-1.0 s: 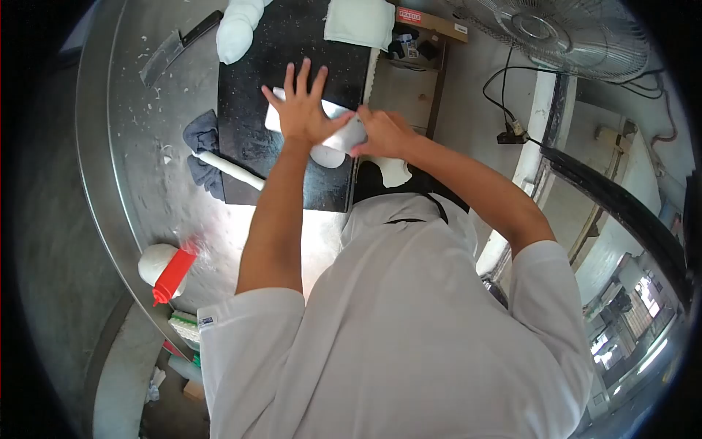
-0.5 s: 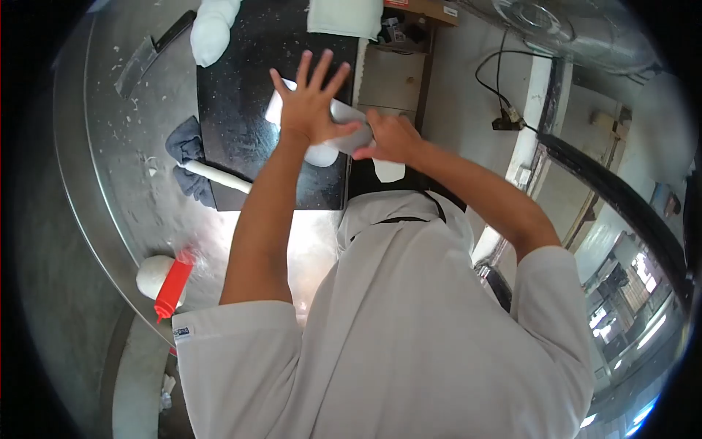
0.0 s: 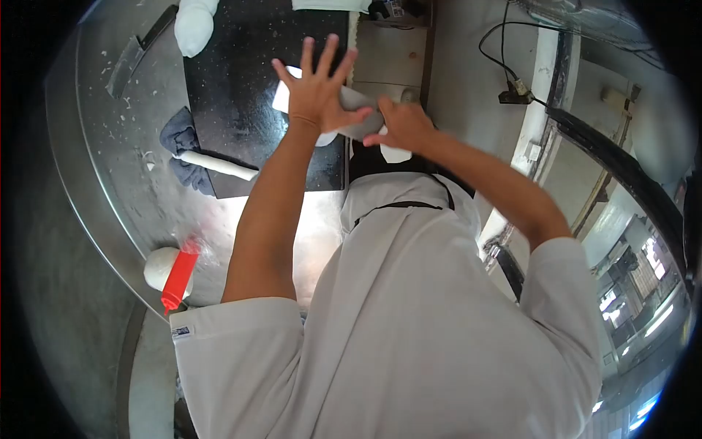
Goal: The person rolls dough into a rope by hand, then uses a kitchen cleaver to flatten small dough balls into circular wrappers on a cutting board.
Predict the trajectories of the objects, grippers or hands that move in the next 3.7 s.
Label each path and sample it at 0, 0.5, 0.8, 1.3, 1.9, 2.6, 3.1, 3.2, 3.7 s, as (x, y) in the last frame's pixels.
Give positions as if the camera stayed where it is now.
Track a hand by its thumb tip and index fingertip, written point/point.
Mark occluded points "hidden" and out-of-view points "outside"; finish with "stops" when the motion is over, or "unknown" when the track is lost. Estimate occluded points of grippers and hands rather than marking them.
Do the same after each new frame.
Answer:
steel cleaver with green handle: (347, 109) (342, 103) (331, 111) (333, 104) (322, 90) (345, 122) (360, 84) (336, 58) (325, 97)
round white dough wrapper: (325, 136) (325, 136) (325, 136) (325, 136) (325, 136) (318, 133) (311, 141) (311, 139) (243, 27)
left hand: (366, 110)/(354, 52) (360, 97)/(337, 41) (351, 99)/(325, 45) (354, 88)/(324, 36) (339, 76)/(319, 24) (300, 130)/(316, 112) (300, 142)/(303, 130) (302, 141)/(304, 129) (241, 40)/(226, 29)
right hand: (365, 146)/(381, 107) (366, 135)/(372, 95) (363, 137)/(361, 94) (367, 129)/(361, 84) (349, 119)/(350, 78) (362, 149)/(368, 123) (384, 114)/(396, 89) (356, 108)/(371, 83) (369, 99)/(360, 74)

